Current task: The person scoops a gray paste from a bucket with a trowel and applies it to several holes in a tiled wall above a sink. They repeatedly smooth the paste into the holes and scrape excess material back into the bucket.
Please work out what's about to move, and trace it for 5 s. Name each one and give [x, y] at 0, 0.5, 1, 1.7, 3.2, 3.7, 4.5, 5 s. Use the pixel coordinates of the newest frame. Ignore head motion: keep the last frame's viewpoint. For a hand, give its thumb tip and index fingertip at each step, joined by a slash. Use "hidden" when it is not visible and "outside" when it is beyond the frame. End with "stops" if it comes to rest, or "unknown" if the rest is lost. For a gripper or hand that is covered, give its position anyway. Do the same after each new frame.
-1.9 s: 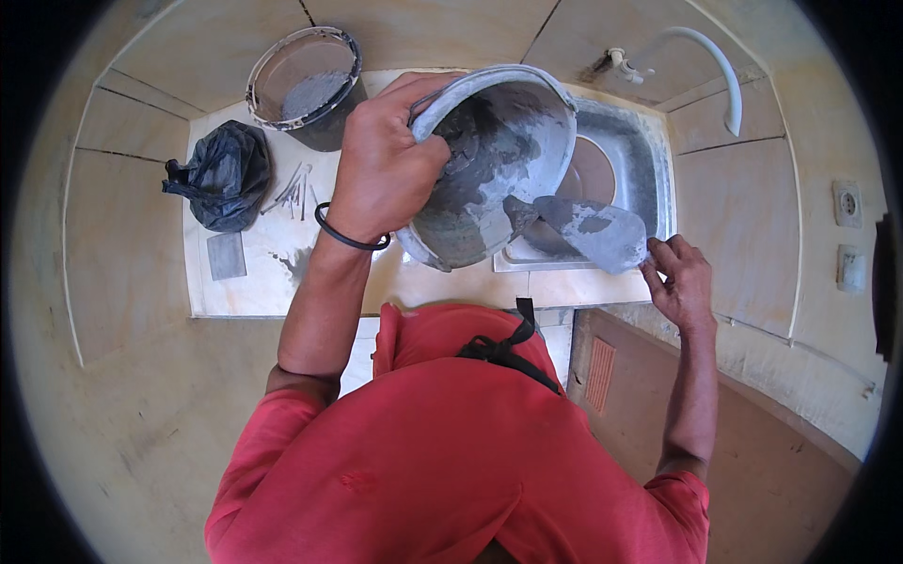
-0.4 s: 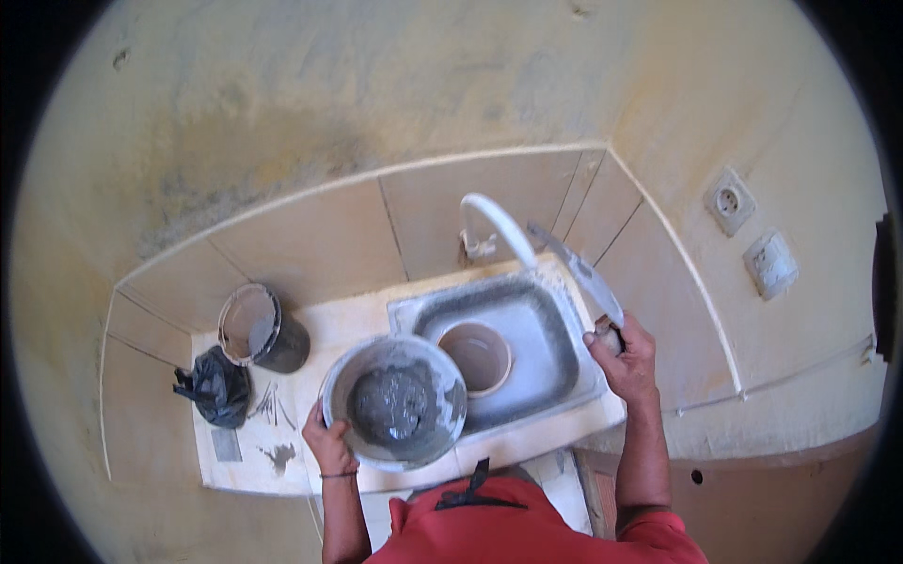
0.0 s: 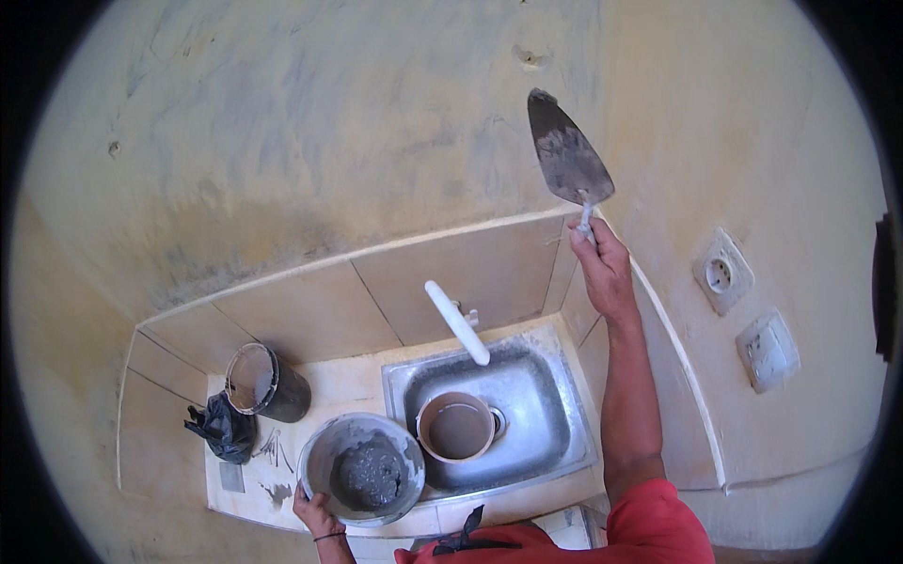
gray mortar bucket: [361, 470] [346, 477] [347, 474] [355, 465] [378, 459] [363, 443] [345, 459] [330, 446]
pointed metal trowel: [571, 162] [548, 130] [546, 130] [549, 130] [537, 155] [465, 409] [473, 438] [500, 438]
left hand: [326, 497]/[309, 472] [313, 505]/[290, 481] [313, 502]/[292, 477] [319, 495]/[303, 471] [337, 489]/[322, 461] [330, 467]/[309, 439] [317, 475]/[300, 444] [296, 465]/[274, 435]
right hand: [577, 232]/[576, 238] [561, 179]/[555, 198] [562, 177]/[562, 201] [568, 177]/[566, 200] [569, 212]/[570, 226] [515, 446]/[517, 434] [510, 455]/[514, 444] [538, 445]/[538, 440]

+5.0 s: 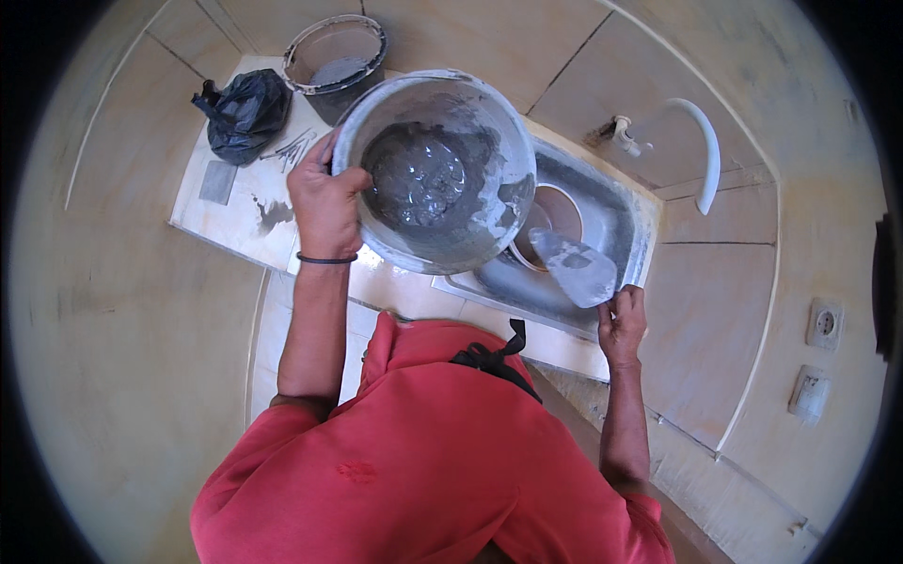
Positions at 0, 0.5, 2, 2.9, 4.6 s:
gray mortar bucket: [433, 172] [468, 172] [487, 181] [423, 207] [422, 208]
pointed metal trowel: [580, 271] [560, 258] [540, 273] [762, 248] hidden
left hand: [366, 177]/[352, 125] [399, 172]/[406, 115] [447, 152]/[481, 114] [365, 203]/[370, 159] [363, 196]/[379, 160]
right hand: [607, 303]/[616, 299] [599, 294]/[601, 305] [581, 280]/[587, 301] [731, 312]/[737, 289] unknown

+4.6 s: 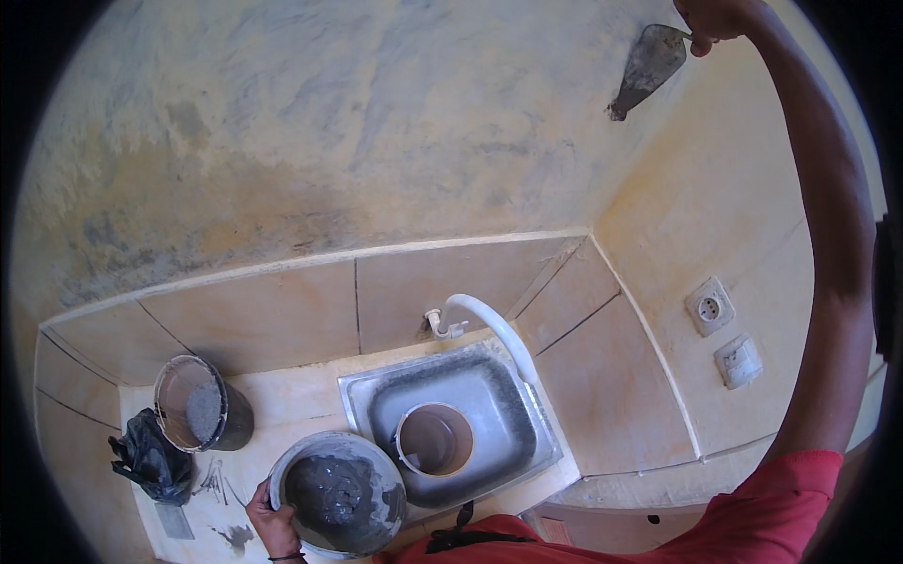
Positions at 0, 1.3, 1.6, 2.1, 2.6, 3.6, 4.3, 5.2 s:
pointed metal trowel: [652, 63] [580, 163] [563, 146] [566, 171] [554, 156] [580, 153] [559, 149] [571, 166]
right hand: [702, 64]/[712, 46] [579, 202]/[552, 209] [553, 193]/[533, 206] [565, 218]/[555, 234] [547, 206]/[542, 221] [569, 203]/[561, 216] [552, 199]/[544, 209] [562, 212]/[558, 222]

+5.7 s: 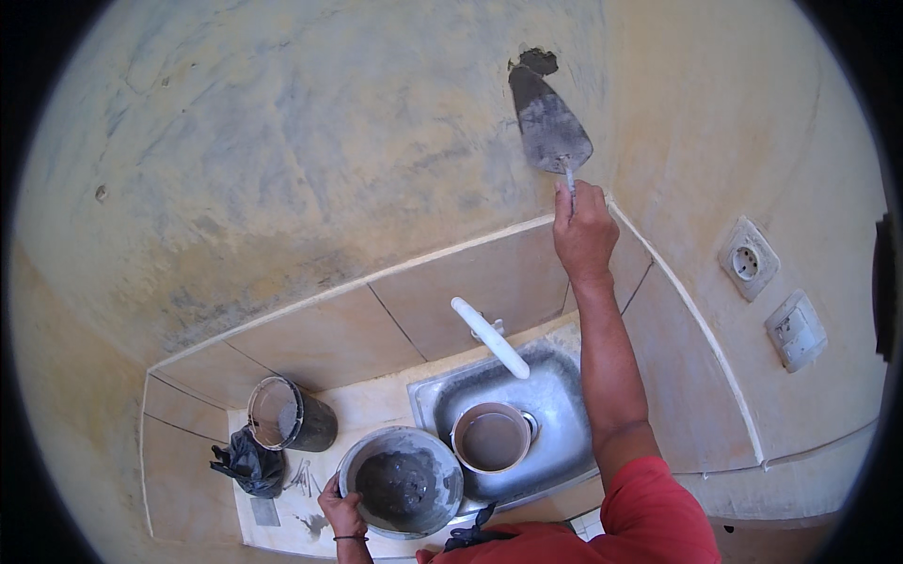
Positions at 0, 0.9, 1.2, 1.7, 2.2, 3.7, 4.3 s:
pointed metal trowel: [552, 131] [550, 135] [551, 153] [528, 145] [516, 136] [557, 104] [598, 121]
right hand: [562, 188]/[573, 192] [564, 182]/[565, 194] [561, 201]/[558, 211] [537, 196]/[540, 204] [534, 188]/[535, 203] [578, 154]/[584, 161] [601, 170]/[600, 184]

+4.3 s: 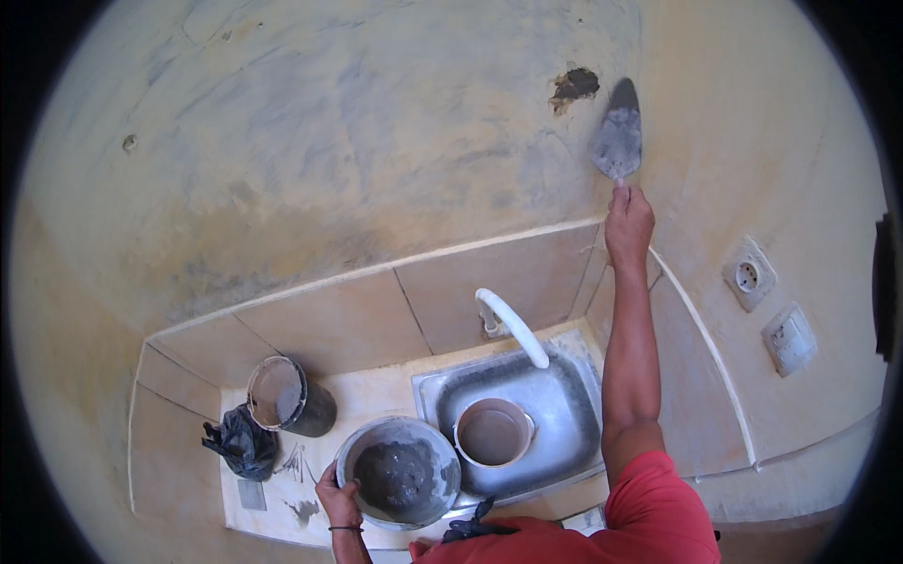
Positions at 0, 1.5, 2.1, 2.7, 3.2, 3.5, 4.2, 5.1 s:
pointed metal trowel: [618, 140] [493, 471] [493, 450] [493, 470] [491, 483] [500, 473] [671, 127] [632, 34]
left hand: [357, 485]/[346, 458] [374, 461]/[370, 432] [376, 461]/[372, 430] [389, 464]/[389, 433] [382, 463]/[382, 432] [376, 465]/[372, 438] [366, 468]/[362, 435] [356, 467]/[354, 437]
right hand: [617, 184]/[614, 197] [538, 457]/[531, 446] [536, 443]/[529, 433] [539, 460]/[531, 449] [536, 479]/[528, 467] [539, 483]/[529, 464] [717, 203]/[731, 190] [683, 11]/[690, 3]

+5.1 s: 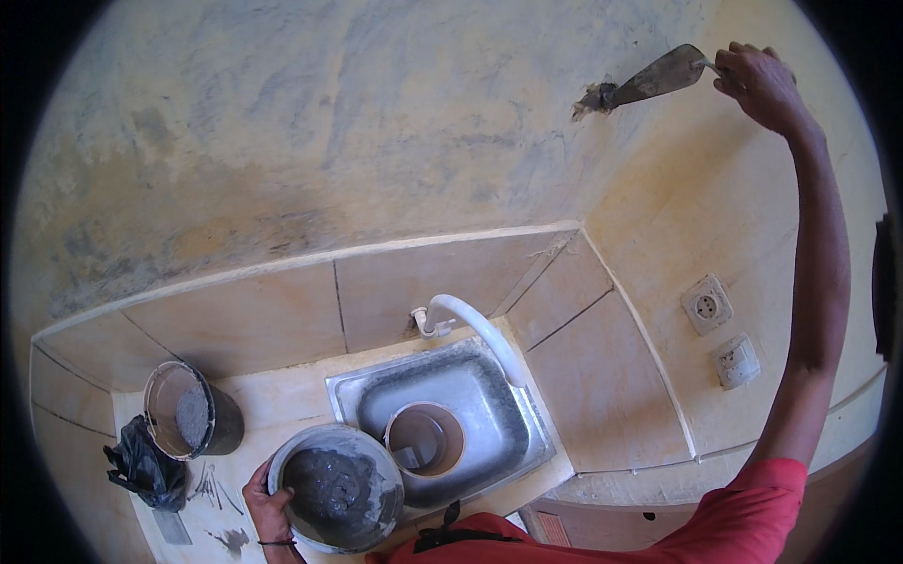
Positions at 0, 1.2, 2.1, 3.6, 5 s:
gray mortar bucket: [336, 488] [336, 488] [334, 490] [346, 489] [291, 506]
pointed metal trowel: [666, 73] [649, 80] [633, 30] [560, 354] [449, 490]
left hand: [290, 494]/[278, 457] [290, 493]/[278, 455] [289, 495]/[277, 457] [305, 505]/[282, 472] [256, 521]/[229, 488]
right hand: [725, 79]/[736, 77] [706, 84]/[706, 69] [701, 39]/[706, 34] [580, 382]/[604, 371] [487, 511]/[497, 503]

